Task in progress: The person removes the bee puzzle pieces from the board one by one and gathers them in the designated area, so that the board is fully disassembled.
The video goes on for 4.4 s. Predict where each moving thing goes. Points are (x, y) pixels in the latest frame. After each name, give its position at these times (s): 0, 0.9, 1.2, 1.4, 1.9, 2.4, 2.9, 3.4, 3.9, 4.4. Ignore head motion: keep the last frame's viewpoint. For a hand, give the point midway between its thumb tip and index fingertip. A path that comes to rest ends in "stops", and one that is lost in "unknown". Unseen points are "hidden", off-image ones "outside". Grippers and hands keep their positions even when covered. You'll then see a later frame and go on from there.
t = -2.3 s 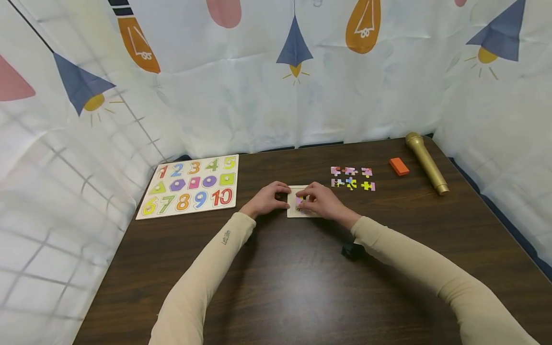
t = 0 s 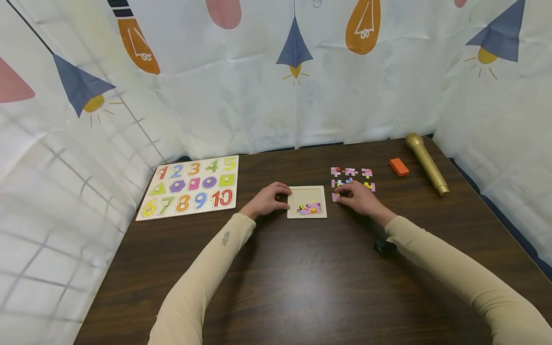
right hand: (329, 197) (325, 195) (314, 199) (307, 201) (295, 205) (297, 210) stops

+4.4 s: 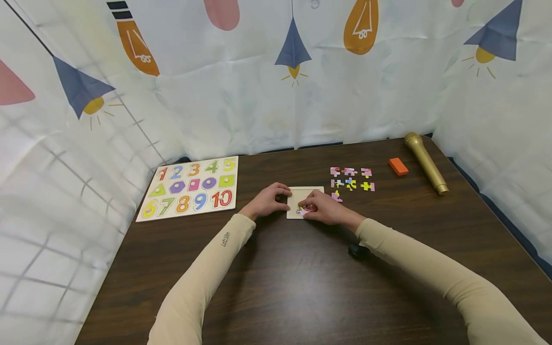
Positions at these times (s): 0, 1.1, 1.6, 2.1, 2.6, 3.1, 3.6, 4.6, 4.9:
pink edge jigsaw piece with bee stripes: (303, 210) (303, 210) (307, 204) (342, 197) (352, 198) stops
right hand: (293, 212) (293, 212) (300, 204) (335, 197) (347, 198) stops

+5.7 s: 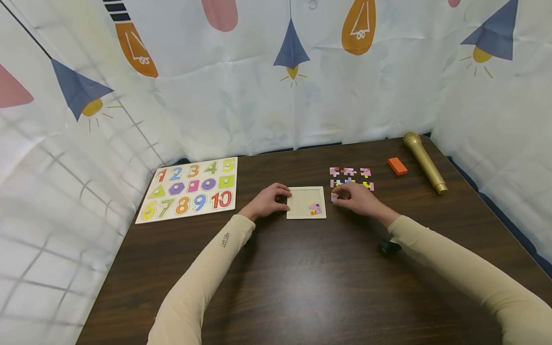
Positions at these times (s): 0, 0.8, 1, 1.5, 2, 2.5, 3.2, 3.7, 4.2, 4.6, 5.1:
right hand: (326, 199) (310, 207) (309, 208) (308, 208) (306, 210) (306, 211) (305, 210) (304, 212) (303, 212) (304, 214) (313, 209)

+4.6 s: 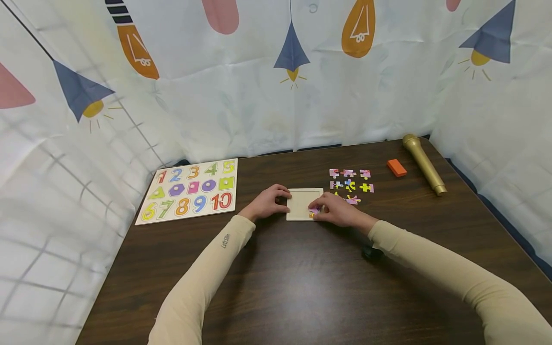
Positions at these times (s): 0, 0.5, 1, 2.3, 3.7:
pink corner jigsaw piece with orange flower: (314, 213) (322, 209) (361, 200) (366, 200) hidden
right hand: (304, 215) (313, 210) (354, 200) (360, 201) unknown

